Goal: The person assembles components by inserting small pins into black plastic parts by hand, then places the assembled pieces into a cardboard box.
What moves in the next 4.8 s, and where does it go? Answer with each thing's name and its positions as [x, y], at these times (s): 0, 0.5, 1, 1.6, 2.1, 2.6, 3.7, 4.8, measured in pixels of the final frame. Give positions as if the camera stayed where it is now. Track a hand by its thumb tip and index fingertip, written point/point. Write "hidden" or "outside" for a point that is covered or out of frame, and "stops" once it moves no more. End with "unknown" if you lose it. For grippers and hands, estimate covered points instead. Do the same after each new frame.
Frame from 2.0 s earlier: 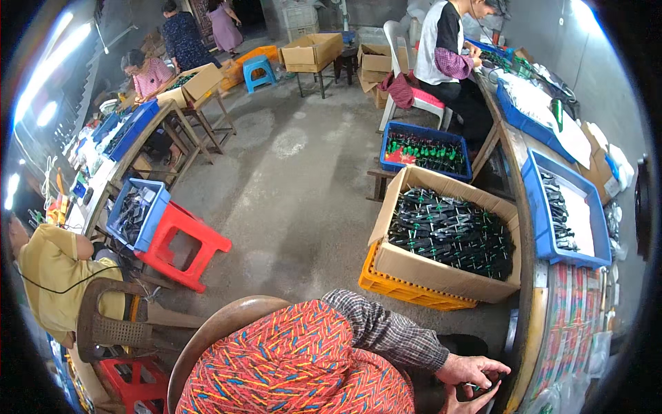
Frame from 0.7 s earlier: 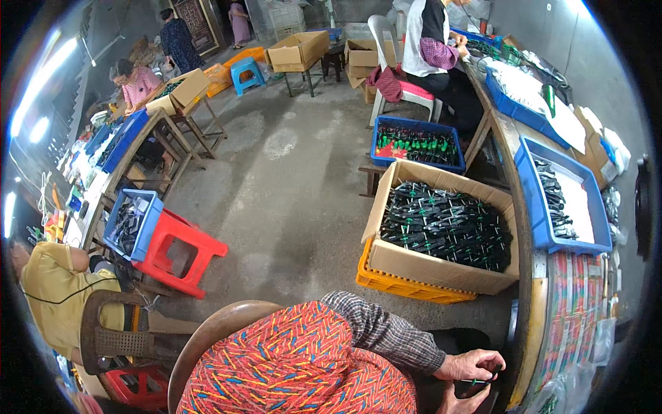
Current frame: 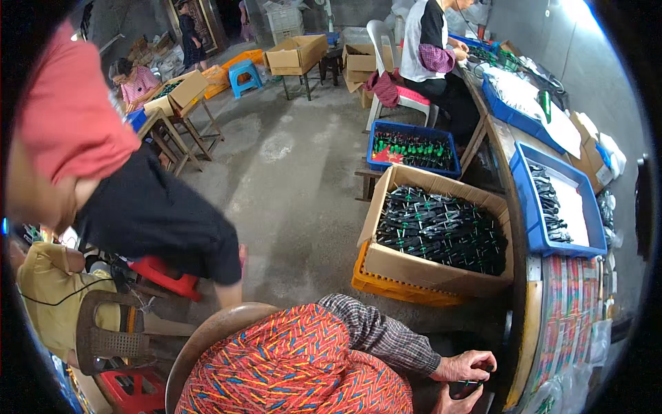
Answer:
left hand: [488, 377]/[492, 372] [483, 380]/[486, 373] [480, 380]/[480, 376] [488, 371]/[476, 378] [486, 369]/[470, 376] [485, 376]/[475, 381] [466, 379]/[468, 380] [471, 382]/[464, 386]
right hand: [451, 381]/[482, 379] [449, 381]/[478, 380] [441, 384]/[472, 381] [434, 388]/[464, 387] [437, 387]/[458, 387] [441, 388]/[456, 391] [455, 394]/[451, 390] [454, 391]/[447, 390]

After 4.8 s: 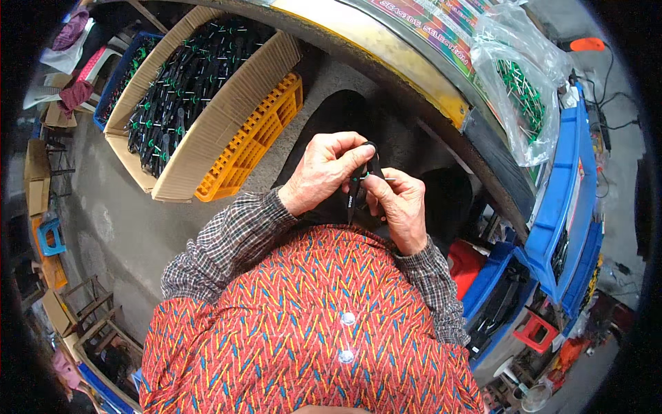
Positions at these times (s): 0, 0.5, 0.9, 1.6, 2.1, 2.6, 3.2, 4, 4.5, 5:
black plastic part with green-collared pin: [363, 176] [361, 178] [360, 180] [358, 181] [359, 180] [360, 180] [361, 180] [361, 181] [358, 180] [314, 153]
left hand: [370, 151]/[371, 161] [368, 152]/[370, 162] [368, 154]/[370, 164] [368, 154]/[369, 163] [368, 153]/[369, 164] [370, 153]/[372, 164] [368, 155]/[371, 166] [366, 156]/[369, 165] [362, 151]/[367, 162] [322, 128]/[325, 135]
right hand: [368, 179]/[363, 184] [368, 181]/[364, 185] [366, 179]/[362, 185] [366, 175]/[362, 185] [365, 177]/[361, 186] [362, 186]/[358, 185] [360, 178]/[353, 188] [360, 185]/[355, 189] [358, 195]/[357, 181] [368, 191]/[365, 188]

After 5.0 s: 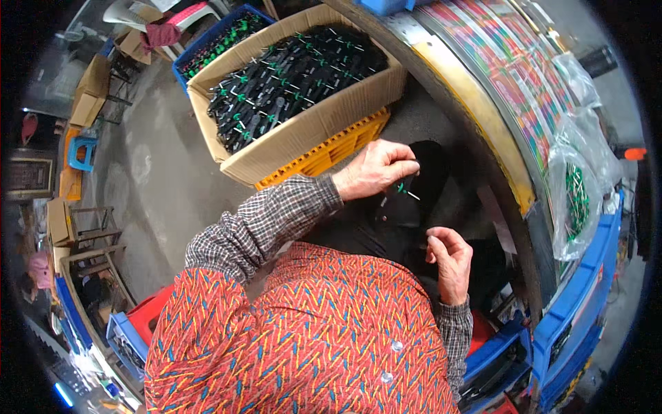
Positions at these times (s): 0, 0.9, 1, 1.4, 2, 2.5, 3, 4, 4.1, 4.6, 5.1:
black plastic part: hidden hidden hidden hidden hidden hidden outside outside outside [462, 30] [473, 108]
left hand: [416, 168]/[413, 175] [263, 112]/[265, 106] [260, 114]/[259, 105] [254, 121]/[253, 115] [264, 96]/[265, 87] outside outside outside outside [458, 42]/[466, 29] [471, 119]/[472, 118]
right hand: [431, 239]/[429, 236] [425, 236]/[423, 234] [426, 236]/[423, 234] [427, 237]/[424, 234] [434, 238]/[432, 236] [436, 239]/[434, 237] [435, 239]/[433, 236] [509, 249]/[514, 245] [542, 249]/[546, 245] [572, 233]/[573, 233] [573, 228]/[575, 226]

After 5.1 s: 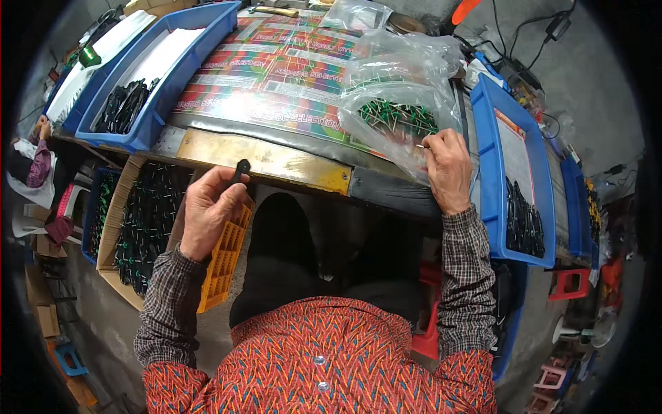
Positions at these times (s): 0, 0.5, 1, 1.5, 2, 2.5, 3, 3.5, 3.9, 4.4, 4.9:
black plastic part: [238, 174] [280, 201] [308, 242] [299, 247] stops
metal pin with green collar: hidden [415, 179] [340, 256] [326, 256] [325, 259] [325, 258] [325, 259] [324, 262] [324, 261] [322, 262] [324, 271]
left hand: [241, 185]/[245, 180] [278, 214]/[284, 208] [312, 252]/[314, 243] [308, 259]/[306, 261] stops
right hand: [430, 150]/[430, 147] [410, 185]/[415, 178] [332, 263]/[339, 253] [335, 256]/[343, 256] [336, 258]/[339, 263] [335, 258]/[338, 261] [334, 258]/[338, 263] [331, 265]/[334, 263] [332, 262]/[335, 267] [324, 267]/[328, 260] [321, 279]/[329, 274]

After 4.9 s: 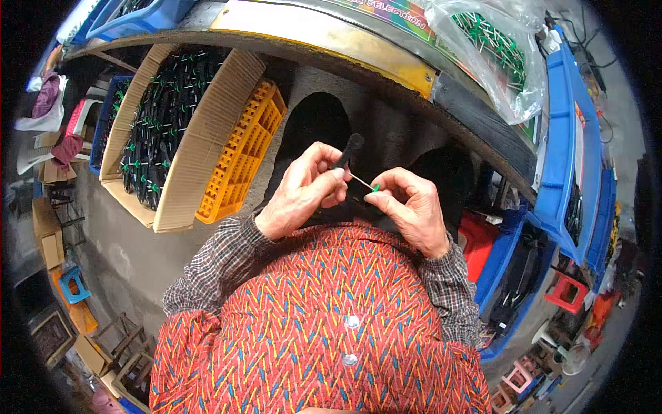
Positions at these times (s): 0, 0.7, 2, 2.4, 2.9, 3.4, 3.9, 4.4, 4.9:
black plastic part: [345, 157] [327, 160] [300, 177] [301, 177] [304, 180] [310, 182] [315, 185] [324, 185] [325, 185]
metal pin with green collar: [374, 188] [366, 190] [334, 191] [333, 189] [334, 191] [336, 195] [337, 194] [341, 196] [343, 198]
left hand: [343, 172]/[343, 165] [327, 175]/[329, 163] [299, 185]/[310, 175] [301, 187]/[309, 176] [306, 186]/[311, 178] [309, 188]/[315, 184] [309, 188]/[315, 184] [315, 193]/[319, 188] [321, 199]/[319, 192]
right hand: [370, 197]/[379, 193] [362, 200]/[370, 196] [329, 199]/[341, 191] [328, 197]/[340, 190] [329, 198]/[343, 195] [331, 204]/[345, 194] [332, 202]/[345, 203] [344, 200]/[347, 188] [349, 197]/[348, 186]

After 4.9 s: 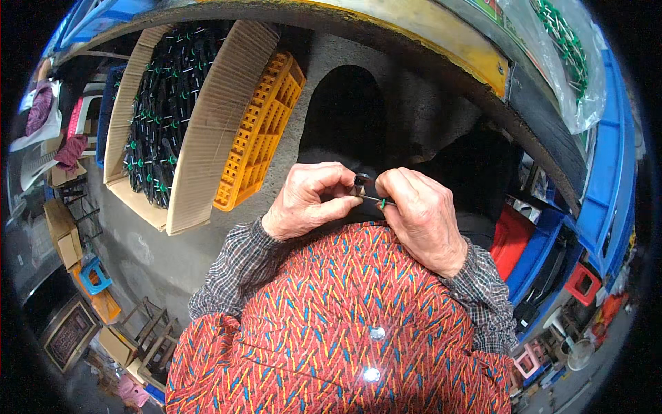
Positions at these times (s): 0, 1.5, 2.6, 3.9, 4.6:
black plastic part: [360, 183] [359, 172] [399, 191] stops
metal pin with green collar: [383, 203] [380, 191] [407, 197] [408, 189] [410, 189]
left hand: [355, 200]/[353, 191] [354, 194]/[352, 189] [385, 203]/[382, 191] [393, 193]/[389, 183] [391, 194]/[387, 184]
right hand: [388, 200]/[389, 190] [379, 195]/[383, 178] [406, 207]/[408, 188] [414, 195]/[408, 190] [414, 192]/[407, 190]

